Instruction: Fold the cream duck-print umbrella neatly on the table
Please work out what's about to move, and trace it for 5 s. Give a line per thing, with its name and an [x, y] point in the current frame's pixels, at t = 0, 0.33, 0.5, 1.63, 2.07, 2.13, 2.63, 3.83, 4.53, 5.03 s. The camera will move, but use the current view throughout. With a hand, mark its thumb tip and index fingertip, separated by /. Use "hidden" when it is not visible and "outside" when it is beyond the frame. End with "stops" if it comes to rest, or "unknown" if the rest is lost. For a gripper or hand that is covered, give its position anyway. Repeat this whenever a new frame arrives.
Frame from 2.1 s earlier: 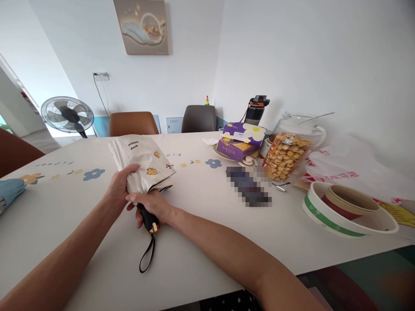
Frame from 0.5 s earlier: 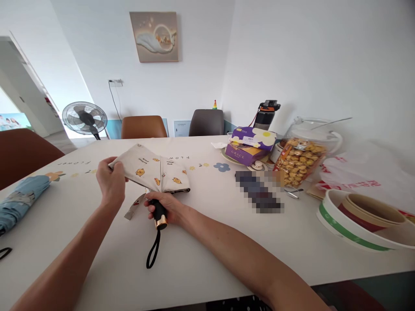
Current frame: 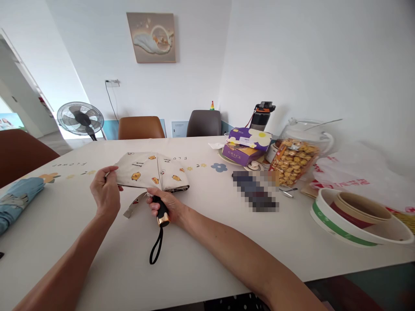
cream duck-print umbrella: [153, 175] [155, 176] [154, 176] [142, 179] [141, 183] [143, 182] [146, 180] [149, 183] [153, 180] [148, 181]
right hand: [148, 189]/[151, 195] [152, 186]/[154, 194] [150, 190]/[154, 195] [131, 212]/[134, 213] [129, 215]/[137, 216] [131, 214]/[137, 215] [136, 206]/[141, 210] [142, 202]/[143, 202] stops

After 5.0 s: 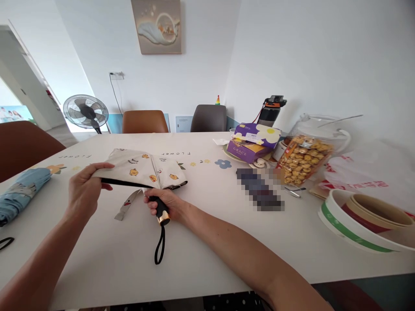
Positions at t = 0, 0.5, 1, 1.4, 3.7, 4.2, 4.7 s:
left hand: [101, 185]/[113, 166] [109, 184]/[113, 179] [145, 178]/[144, 173] [158, 162]/[156, 162] [184, 167]/[187, 169] [125, 168]/[118, 164] [129, 176]/[121, 161]
right hand: [145, 193]/[148, 194] [151, 182]/[153, 190] [146, 190]/[152, 194] [146, 195]/[150, 197] [152, 185]/[154, 191] [147, 190]/[149, 193] [153, 179]/[152, 190]

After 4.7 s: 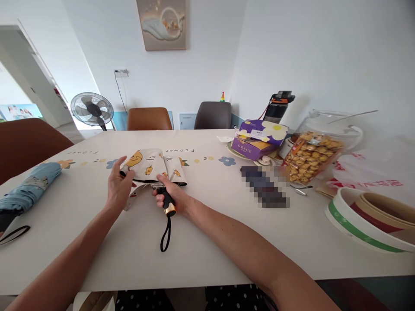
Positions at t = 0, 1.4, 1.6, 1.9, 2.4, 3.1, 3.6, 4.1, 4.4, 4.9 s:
cream duck-print umbrella: [156, 170] [158, 171] [159, 171] [156, 171] [151, 170] [145, 173] [159, 172] [155, 171] [157, 170] [161, 166]
left hand: [134, 171]/[126, 157] [147, 167]/[140, 161] unknown
right hand: [158, 174]/[156, 186] [146, 190]/[153, 194] [145, 192]/[152, 195] [147, 199]/[151, 202] [144, 197]/[145, 200] [144, 200]/[147, 203] [143, 192]/[148, 194] [142, 191]/[144, 190] [144, 196]/[148, 195] [149, 193]/[153, 190]

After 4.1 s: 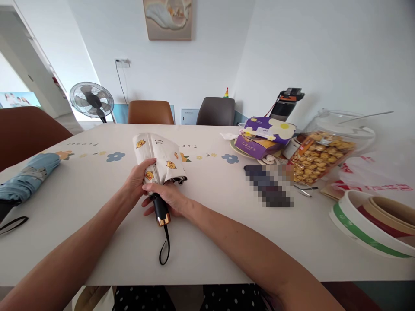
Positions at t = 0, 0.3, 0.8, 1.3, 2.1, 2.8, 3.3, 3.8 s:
cream duck-print umbrella: [158, 166] [159, 165] [164, 161] [165, 160] [165, 163] [161, 162] [163, 161] [162, 166]
left hand: [157, 160]/[160, 164] [157, 160]/[163, 161] [177, 173]/[175, 156] [179, 168]/[183, 162] [144, 157]/[140, 152] [113, 144]/[111, 140] [120, 150]/[116, 149] unknown
right hand: [144, 187]/[146, 185] [146, 191]/[150, 191] [151, 188]/[155, 186] unknown

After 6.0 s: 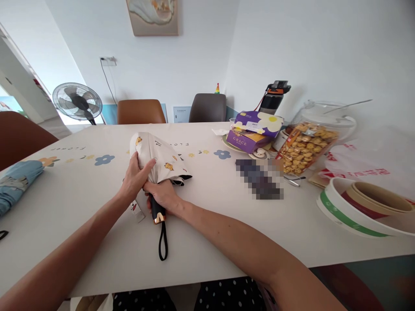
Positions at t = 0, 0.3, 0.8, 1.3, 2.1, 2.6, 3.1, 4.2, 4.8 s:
cream duck-print umbrella: [154, 164] [146, 167] [139, 167] [139, 166] [135, 173] [136, 172] [139, 174] [133, 170] [137, 170]
left hand: [155, 161]/[147, 152] [141, 152]/[142, 152] [126, 150]/[129, 146] [120, 147]/[127, 144] [165, 179]/[166, 166] [164, 168]/[162, 175] [156, 162]/[158, 169] [112, 155]/[103, 155] [90, 170]/[85, 172]
right hand: [144, 186]/[146, 188] [138, 194]/[143, 193] [131, 196]/[136, 197] [132, 199]/[133, 194] [135, 204]/[134, 195] [138, 201]/[138, 199] [133, 202]/[139, 205] [132, 200]/[139, 200] [135, 191]/[143, 194]

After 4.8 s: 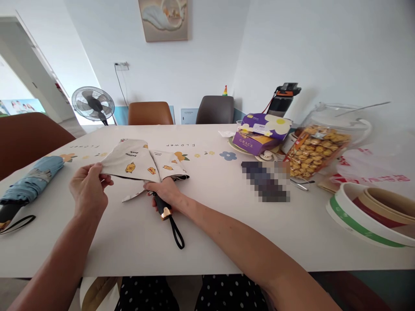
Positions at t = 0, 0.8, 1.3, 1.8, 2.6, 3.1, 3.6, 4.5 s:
cream duck-print umbrella: [147, 168] [151, 165] [154, 166] [154, 165] [151, 166] [151, 164] [150, 163] [160, 164]
left hand: [106, 165]/[101, 167] [111, 169]/[113, 164] [125, 181]/[132, 181] [146, 181]/[147, 182] [151, 174]/[151, 171] [151, 176]/[151, 170] [156, 175]/[156, 172] [161, 159]/[164, 155]
right hand: [144, 187]/[151, 190] [151, 175]/[154, 183] [154, 174]/[157, 184] [149, 180]/[155, 188] [149, 177]/[152, 188] [148, 180]/[154, 188] [148, 182]/[153, 189] [144, 183]/[154, 186]

